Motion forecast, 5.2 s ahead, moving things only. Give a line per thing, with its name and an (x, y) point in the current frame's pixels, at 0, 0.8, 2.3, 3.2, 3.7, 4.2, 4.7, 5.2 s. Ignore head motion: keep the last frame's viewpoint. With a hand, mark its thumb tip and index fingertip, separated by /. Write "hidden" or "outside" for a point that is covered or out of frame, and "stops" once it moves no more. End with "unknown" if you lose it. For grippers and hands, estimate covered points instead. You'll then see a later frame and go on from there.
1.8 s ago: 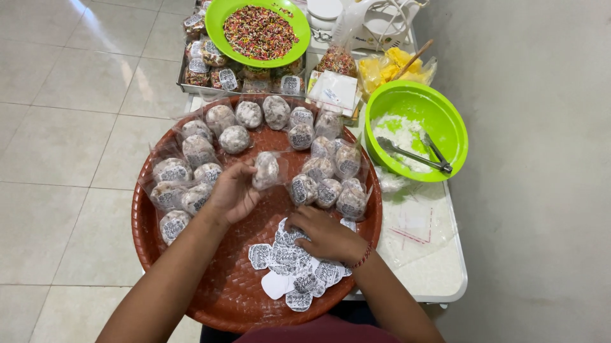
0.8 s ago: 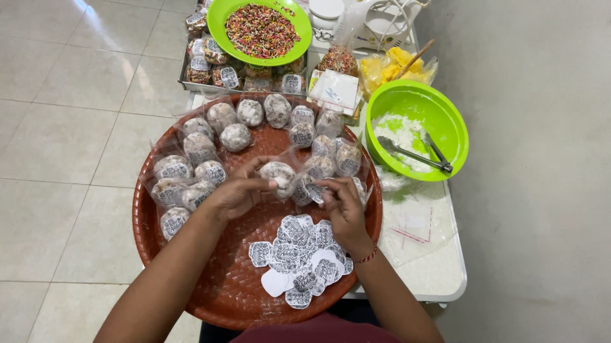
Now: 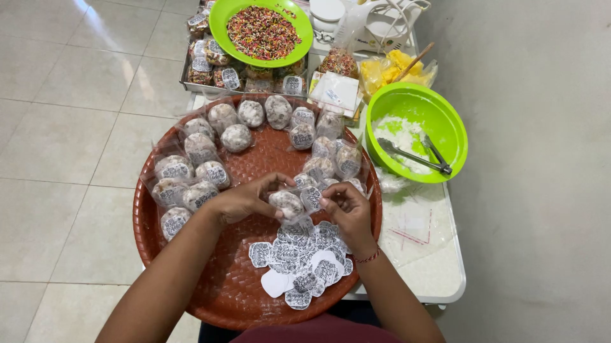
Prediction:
bagged powdered doughnut: (285, 205) (288, 202) (289, 209) (292, 152) (299, 151) stops
printed paper label: (311, 198) (298, 203) (292, 212) (296, 153) stops
left hand: (280, 221)/(292, 186) (283, 217)/(292, 184) (288, 216)/(297, 191) (293, 163)/(282, 145) (296, 160)/(283, 150) (277, 137)/(270, 128) (283, 126)/(271, 113) (283, 122)/(271, 111)
right hand: (322, 199)/(326, 193) (325, 194)/(313, 199) (318, 202)/(301, 205) (317, 210)/(307, 202) (313, 214)/(306, 213) (312, 213)/(306, 215) stops

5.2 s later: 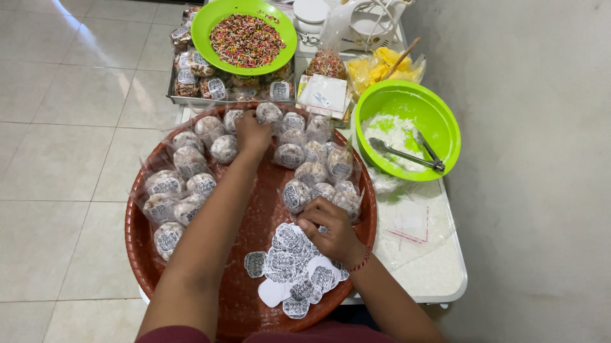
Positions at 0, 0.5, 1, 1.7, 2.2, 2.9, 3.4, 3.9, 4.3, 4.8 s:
bagged powdered doughnut: (268, 114) (271, 116) (283, 169) (292, 193) (283, 196) (280, 197) (281, 206) (282, 207) (269, 189) (255, 176)
left hand: (270, 127)/(257, 116) (274, 125)/(262, 118) (282, 182)/(264, 157) (292, 203)/(292, 189) (282, 201)/(282, 187) (281, 204)/(281, 189) (281, 216)/(281, 196) (282, 223)/(285, 204) (272, 204)/(271, 185) (265, 191)/(259, 172)
right hand: (300, 219)/(295, 224) (300, 219)/(297, 225) (306, 204)/(306, 191) (298, 210)/(305, 191) (306, 204)/(335, 164) (308, 211)/(345, 161) (299, 220)/(337, 166) (296, 218)/(336, 163) (310, 209)/(345, 168) (291, 230)/(276, 227)

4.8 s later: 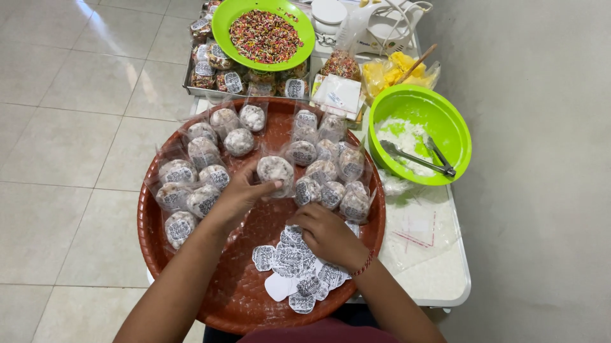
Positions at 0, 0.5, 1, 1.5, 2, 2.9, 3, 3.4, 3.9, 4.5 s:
bagged powdered doughnut: (275, 172) (279, 173) (278, 173) (279, 181) (280, 188) (286, 208) (288, 213) (289, 218) (291, 215) (296, 216)
printed paper label: hidden hidden hidden (316, 209) (311, 219) (329, 198) (331, 196) (321, 202) (309, 209) (302, 214)
left hand: (283, 188)/(276, 169) (279, 191)/(274, 170) (277, 193)/(273, 172) (282, 203)/(279, 180) (281, 208)/(281, 184) (279, 224)/(286, 203) (282, 232)/(290, 210) (284, 233)/(290, 213) (283, 229)/(288, 210) (291, 234)/(294, 215)
right hand: (305, 228)/(290, 224) (302, 245)/(286, 229) (306, 240)/(292, 236) (325, 210)/(314, 199) (317, 209)/(310, 206) (340, 197)/(334, 181) (339, 197)/(338, 184) (329, 199)/(332, 195) (317, 207)/(319, 203) (311, 210)/(311, 206)

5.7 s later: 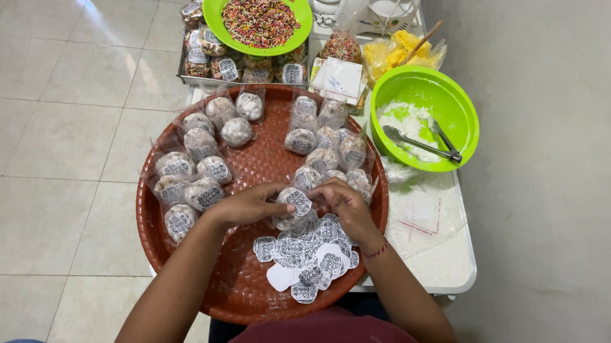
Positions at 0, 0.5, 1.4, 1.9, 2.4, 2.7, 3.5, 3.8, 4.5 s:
bagged powdered doughnut: (291, 206) (291, 205) (275, 168) (277, 162) (288, 157) (295, 154) stops
printed paper label: (299, 203) (295, 204) (279, 171) (281, 165) (287, 159) (294, 157) stops
left hand: (294, 206)/(296, 200) (290, 207)/(293, 200) (277, 177)/(274, 166) (279, 174)/(270, 157) (282, 167)/(278, 146) (287, 162)/(276, 146) (275, 167)/(268, 173) (270, 161)/(265, 155) (257, 145)/(249, 120)
right hand: (326, 187)/(309, 192) (320, 192)/(304, 196) (323, 194)/(330, 185) (312, 208)/(313, 217) (315, 208)/(309, 217) (315, 207)/(309, 217) (298, 222)/(306, 223) (297, 223)/(306, 224) (343, 195)/(338, 185)

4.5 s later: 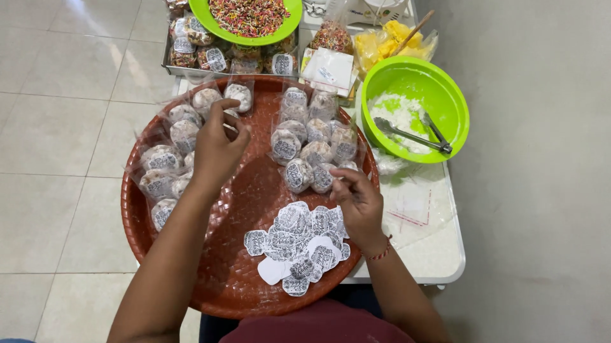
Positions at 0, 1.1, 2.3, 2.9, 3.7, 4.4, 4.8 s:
bagged powdered doughnut: (226, 124) (226, 124) (226, 124) (226, 124) (226, 124) (230, 120) (239, 123)
left hand: (247, 132)/(239, 107) (253, 160)/(247, 135) (301, 182)/(279, 152) (305, 190)/(282, 168) (213, 138)/(213, 119) (235, 122)/(211, 111) (247, 132)/(221, 110)
right hand: (336, 183)/(330, 172) (319, 224)/(314, 221) stops

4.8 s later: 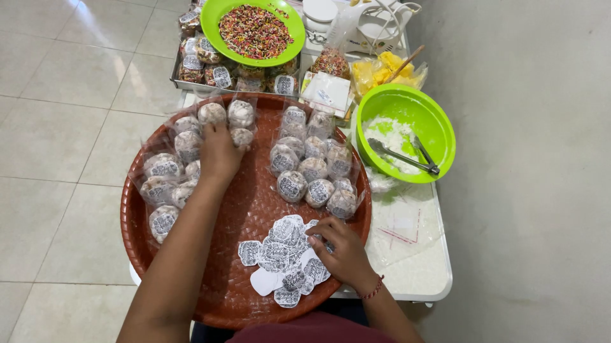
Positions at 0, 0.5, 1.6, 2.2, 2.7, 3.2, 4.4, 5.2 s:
bagged powdered doughnut: (241, 137) (266, 158) (274, 199) (274, 220) (274, 220) (290, 195) (276, 199) (279, 208)
printed paper label: hidden hidden (294, 274) (293, 266) (305, 209) (315, 206) (323, 224) (323, 228)
left hand: (247, 147)/(223, 125) (272, 170)/(257, 148) (276, 205)/(277, 188) (279, 231)/(284, 214) (279, 238)/(286, 212) (268, 193)/(290, 179) (283, 223)/(275, 197) (287, 228)/(281, 203)
right hand: (311, 239)/(307, 234) (310, 237)/(307, 235) (308, 264)/(306, 254) (297, 264)/(297, 260) (317, 209)/(317, 207) (330, 207)/(328, 209) (304, 217)/(321, 190) (308, 219)/(347, 179)

